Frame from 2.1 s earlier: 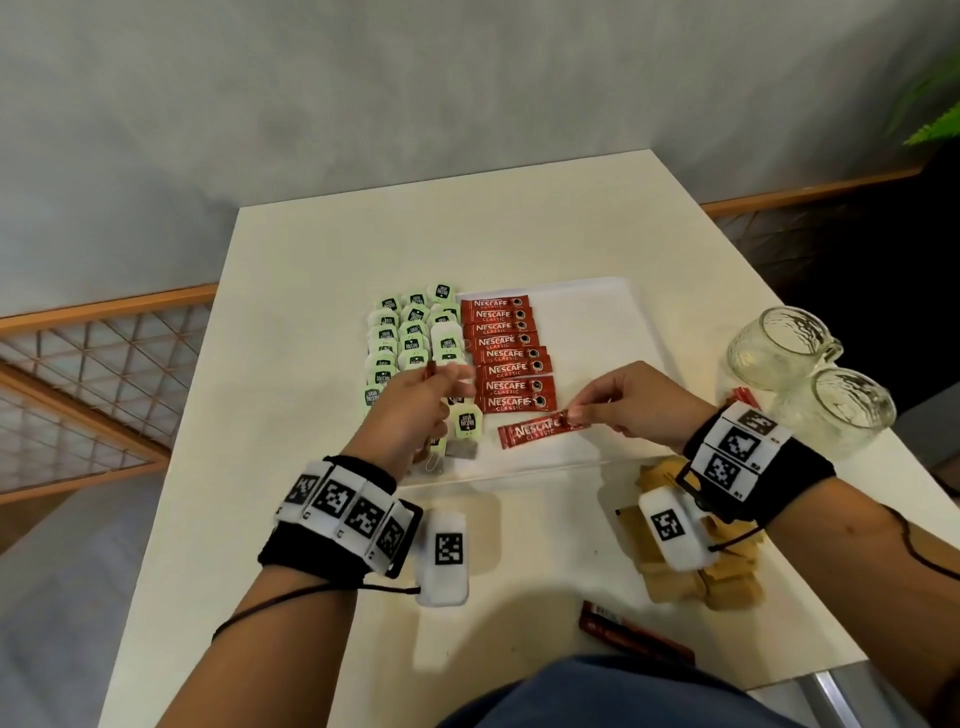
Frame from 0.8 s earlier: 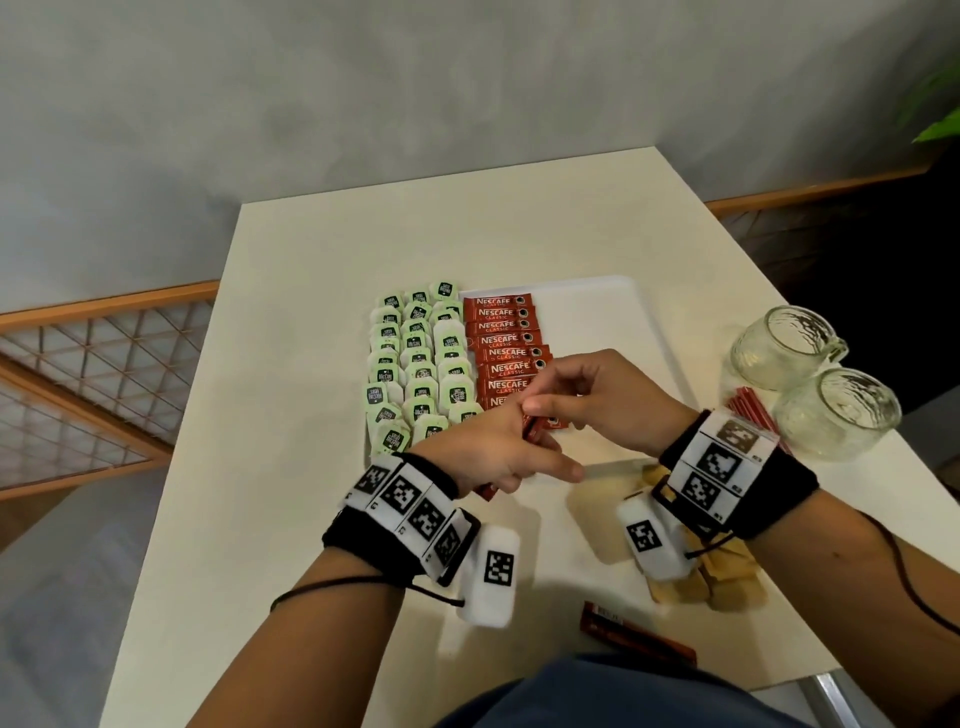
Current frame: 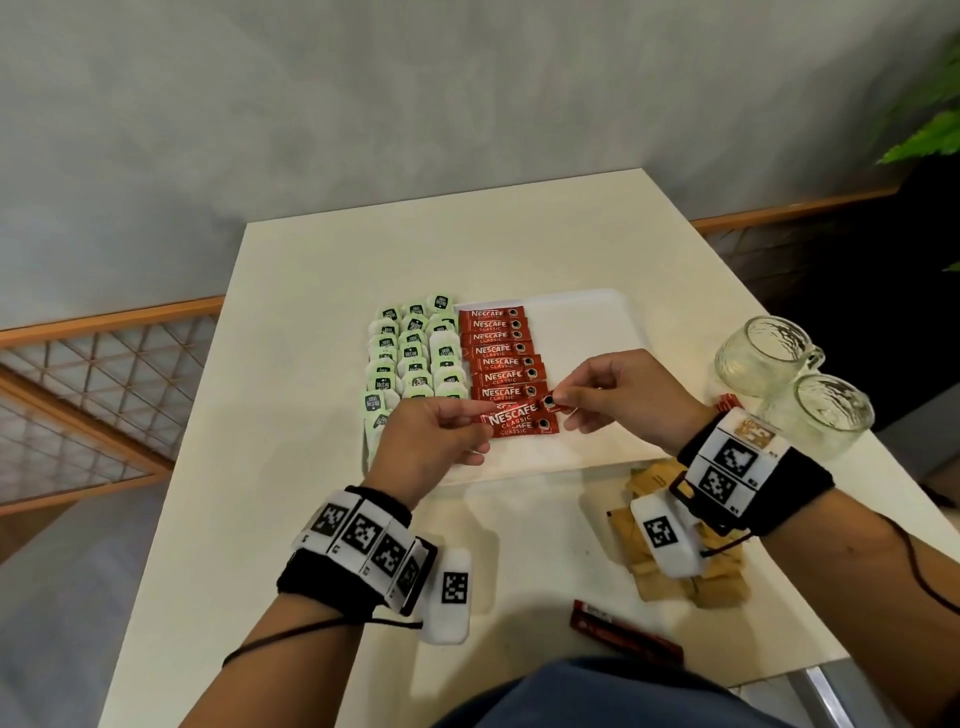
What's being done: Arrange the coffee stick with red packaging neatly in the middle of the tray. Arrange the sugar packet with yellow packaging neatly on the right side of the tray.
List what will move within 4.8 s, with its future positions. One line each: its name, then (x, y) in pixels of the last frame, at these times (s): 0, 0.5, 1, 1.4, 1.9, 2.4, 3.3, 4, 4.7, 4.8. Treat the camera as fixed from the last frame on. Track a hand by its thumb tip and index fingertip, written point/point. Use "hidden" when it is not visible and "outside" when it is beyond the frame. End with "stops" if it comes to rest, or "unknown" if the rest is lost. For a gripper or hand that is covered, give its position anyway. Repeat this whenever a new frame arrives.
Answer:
red Nescafe coffee stick: (518, 410) (535, 456) (521, 442) stops
red Nescafe coffee stick: (627, 632) (627, 632) (627, 632) (627, 632) (598, 523) (549, 450) (525, 462) stops
left hand: (488, 432)/(493, 409) (433, 399)/(444, 386) (438, 389)/(451, 381) (628, 632)/(611, 596) (585, 523)/(580, 519) (519, 433)/(515, 452) (499, 440)/(470, 441) (692, 489)/(651, 470) (634, 454)/(615, 467) (634, 457)/(616, 472)
right hand: (556, 397)/(557, 394) (563, 446)/(573, 450) (548, 433)/(571, 427) (613, 576)/(614, 560) (601, 507)/(612, 531) (569, 453)/(568, 450) (552, 456)/(566, 443) (714, 522)/(702, 464) (724, 542)/(710, 494) (729, 551)/(710, 503)

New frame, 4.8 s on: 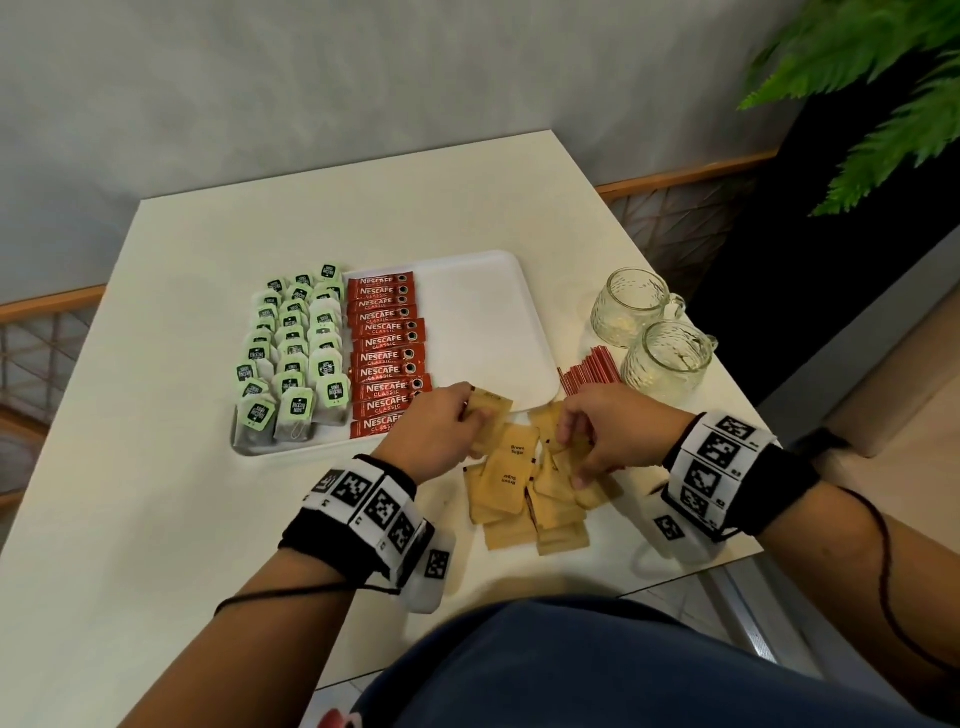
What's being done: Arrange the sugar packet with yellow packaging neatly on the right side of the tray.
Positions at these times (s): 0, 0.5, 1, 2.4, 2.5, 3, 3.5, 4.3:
yellow sugar packet: hidden hidden (546, 460) (439, 279) (436, 278) (433, 282) stops
yellow sugar packet: hidden (514, 435) (469, 427) (374, 306) (373, 306) (379, 312) (391, 299) (414, 295)
yellow sugar packet: (486, 417) (483, 435) (464, 457) hidden hidden hidden (369, 312) (377, 308)
left hand: (487, 408)/(474, 423) (508, 389)/(511, 425) (475, 429)/(466, 425) (364, 286)/(358, 278) (364, 285)/(357, 276) (366, 291)/(357, 284) (369, 277)/(367, 277) (391, 284)/(392, 280)
right hand: (574, 490)/(565, 448) (509, 412)/(517, 404) (562, 508)/(526, 465) (436, 272)/(450, 266) (433, 269)/(446, 265) (427, 272)/(447, 268) (387, 294)/(398, 292) (404, 280)/(416, 283)

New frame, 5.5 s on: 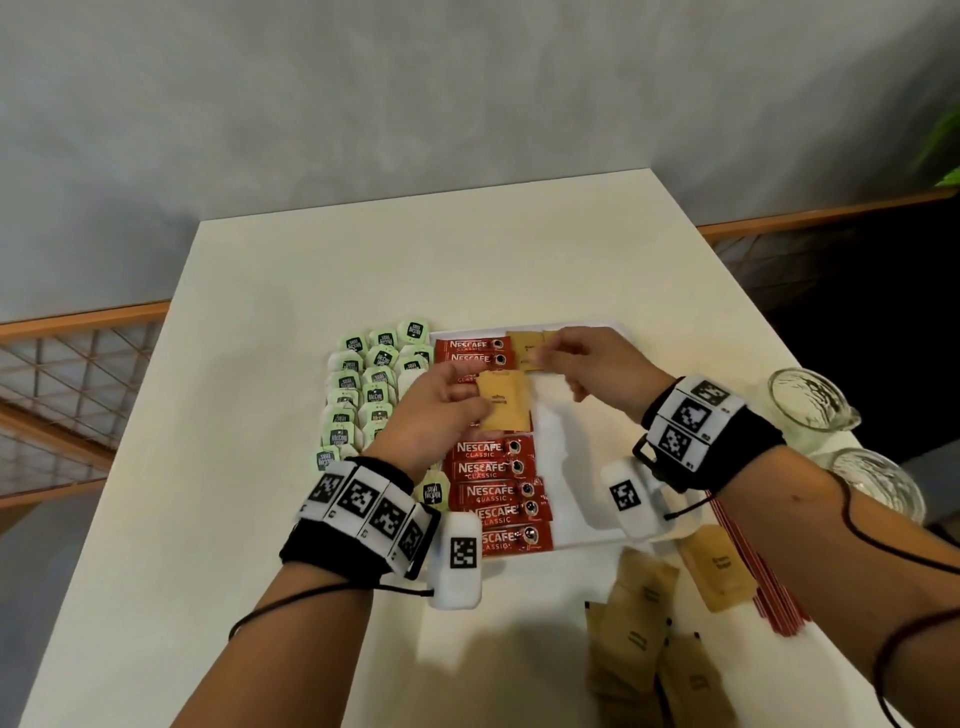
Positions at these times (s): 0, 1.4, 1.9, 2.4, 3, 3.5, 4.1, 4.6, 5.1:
yellow sugar packet: (543, 350) (564, 345) stops
yellow sugar packet: (504, 401) (545, 388) (539, 381) stops
yellow sugar packet: hidden hidden hidden hidden hidden hidden (703, 684) (619, 492) (574, 439)
yellow sugar packet: hidden hidden hidden hidden (648, 592) (644, 593) (614, 609) (540, 481) (524, 429)
yellow sugar packet: hidden hidden hidden hidden (631, 614) (642, 644) (615, 656) (556, 510) (531, 459)
left hand: (490, 408)/(487, 370) (469, 367)/(475, 365) (469, 365)/(474, 364) (658, 639)/(578, 585) (648, 635)/(618, 570) (671, 657)/(660, 618) (631, 629)/(620, 610) (556, 487)/(554, 472) (544, 436)/(536, 419)
right hand: (528, 355)/(535, 363) (558, 380)/(568, 391) (559, 372)/(579, 380) (645, 592)/(659, 567) (665, 611)/(675, 586) (670, 643)/(680, 614) (686, 707)/(688, 656) (619, 491)/(615, 479) (590, 435)/(592, 439)

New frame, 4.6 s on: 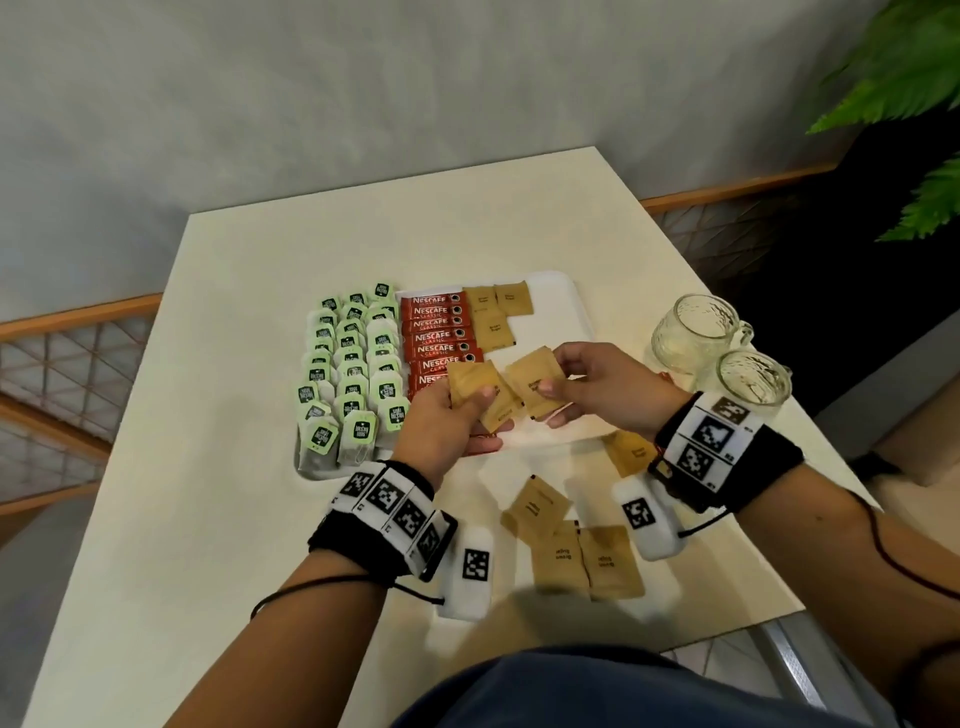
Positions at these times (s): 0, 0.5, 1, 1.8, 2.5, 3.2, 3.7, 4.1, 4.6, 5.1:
yellow sugar packet: (535, 381) (506, 353) (532, 321) (525, 315) stops
yellow sugar packet: (478, 387) (464, 347) (450, 329) (472, 327) (508, 337) (499, 354) stops
yellow sugar packet: (494, 410) (472, 372) (458, 352) (460, 345) (416, 317) (432, 325) (468, 332) (496, 358) (509, 316) (538, 345)
left hand: (490, 388)/(492, 381) (481, 351)/(476, 340) (458, 329)/(456, 320) (478, 332)/(476, 324) (398, 296)/(421, 303) (412, 309)/(428, 313) (453, 322)/(464, 317) (488, 358)/(482, 348) (485, 340)/(484, 337) (471, 335)/(474, 326)
right hand: (540, 386)/(540, 381) (521, 350)/(522, 354) (539, 314)/(539, 317) (486, 335)/(495, 338) (521, 344)/(529, 343) (514, 344)/(533, 348) (480, 337)/(488, 342) (498, 340)/(500, 342) (524, 319)/(526, 320) (551, 344)/(550, 348)

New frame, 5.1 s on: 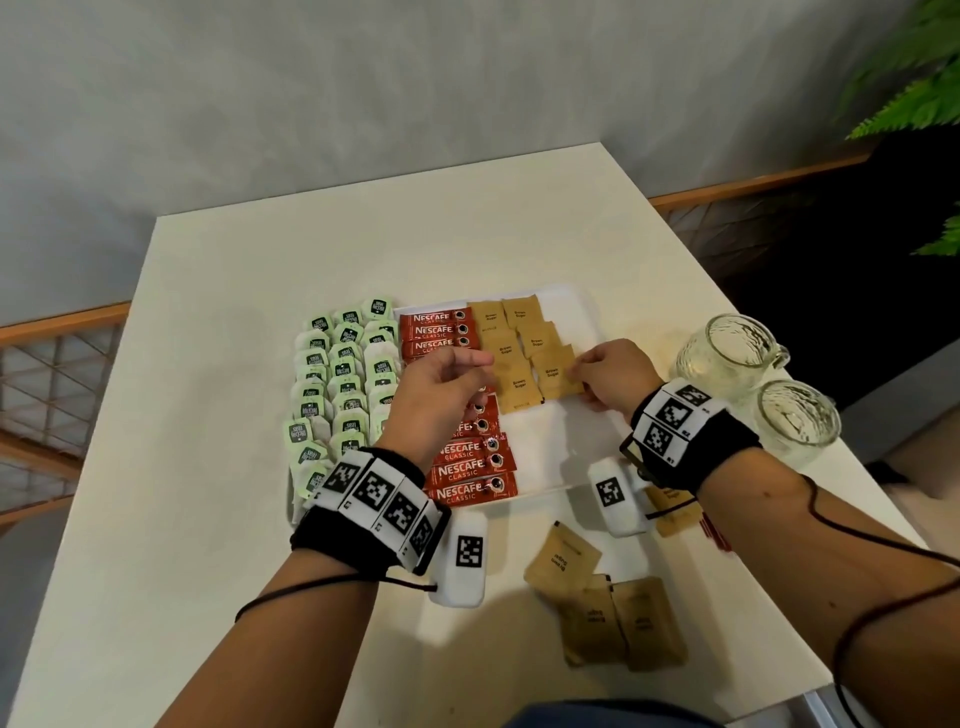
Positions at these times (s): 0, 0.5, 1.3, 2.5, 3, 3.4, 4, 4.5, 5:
yellow sugar packet: (675, 510) (675, 510) (675, 510) (675, 510) (674, 515) (642, 555) (625, 506) (544, 421) (527, 425)
yellow sugar packet: (650, 623) (650, 623) (663, 627) (589, 575) (581, 558) (574, 550) (550, 528) (464, 454) (461, 449)
yellow sugar packet: (593, 624) (593, 624) (593, 624) (560, 593) hidden hidden hidden hidden hidden
yellow sugar packet: (562, 563) (562, 563) (538, 560) (552, 552) hidden hidden hidden (437, 435) (427, 428)
left hand: (488, 370)/(491, 359) (575, 518)/(581, 487) (557, 556)/(537, 555) (575, 548)/(580, 565) (593, 563)/(578, 538) (589, 551)/(575, 529) (560, 523)/(549, 504) (469, 450)/(466, 426) (464, 442)/(455, 428)
right hand: (570, 371)/(570, 376) (586, 466)/(595, 449) (666, 624)/(658, 598) (604, 613)/(580, 548) (654, 480)/(664, 461) (644, 552)/(639, 509) (620, 531)/(624, 483) (549, 433)/(546, 395) (532, 433)/(553, 399)

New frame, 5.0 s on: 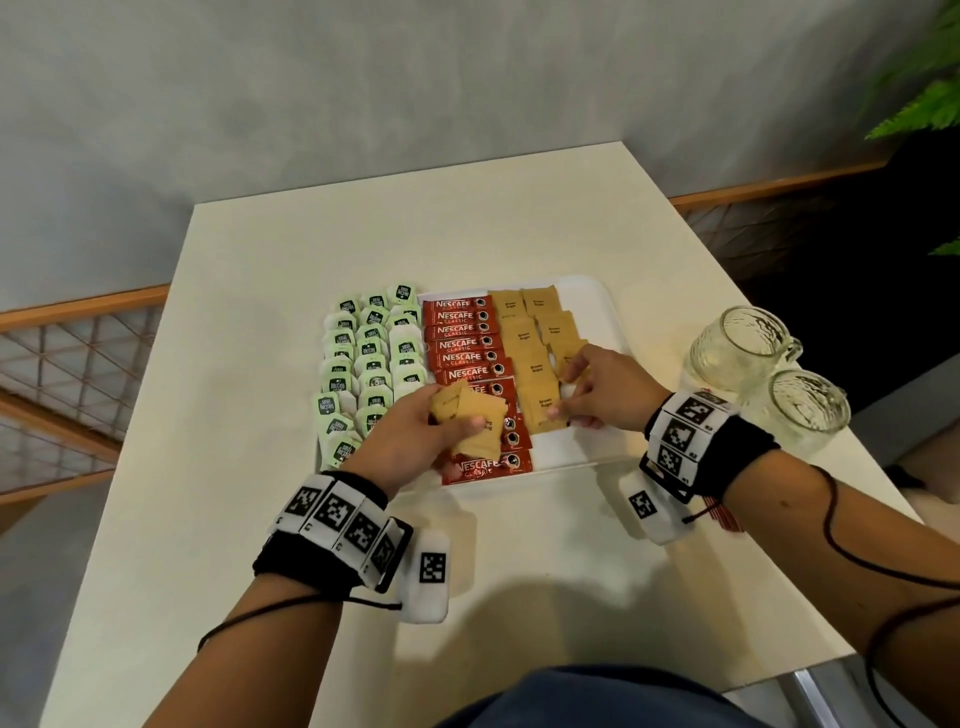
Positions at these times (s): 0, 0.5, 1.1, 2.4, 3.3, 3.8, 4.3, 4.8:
yellow sugar packet: (480, 423) (517, 414) (536, 374) (584, 397) hidden hidden hidden hidden
yellow sugar packet: hidden (496, 426) (511, 406) (488, 403) (511, 394) (548, 409) (537, 407) (565, 429)
yellow sugar packet: (449, 402) (478, 388) (479, 387) (466, 381) (490, 399) (475, 406) (495, 407) (464, 401)
left hand: (484, 417)/(475, 405) (514, 402)/(500, 383) (513, 380)/(503, 376) (498, 387)/(477, 364) (511, 411)/(508, 377) (485, 400)/(483, 383) (528, 417)/(512, 388) (465, 410)/(469, 380)
right hand: (548, 414)/(568, 382) (525, 397)/(530, 393) (547, 382)/(545, 375) (598, 396)/(606, 395) (531, 389)/(546, 392) (554, 403)/(565, 396) (546, 402)/(549, 382) (571, 420)/(568, 403)

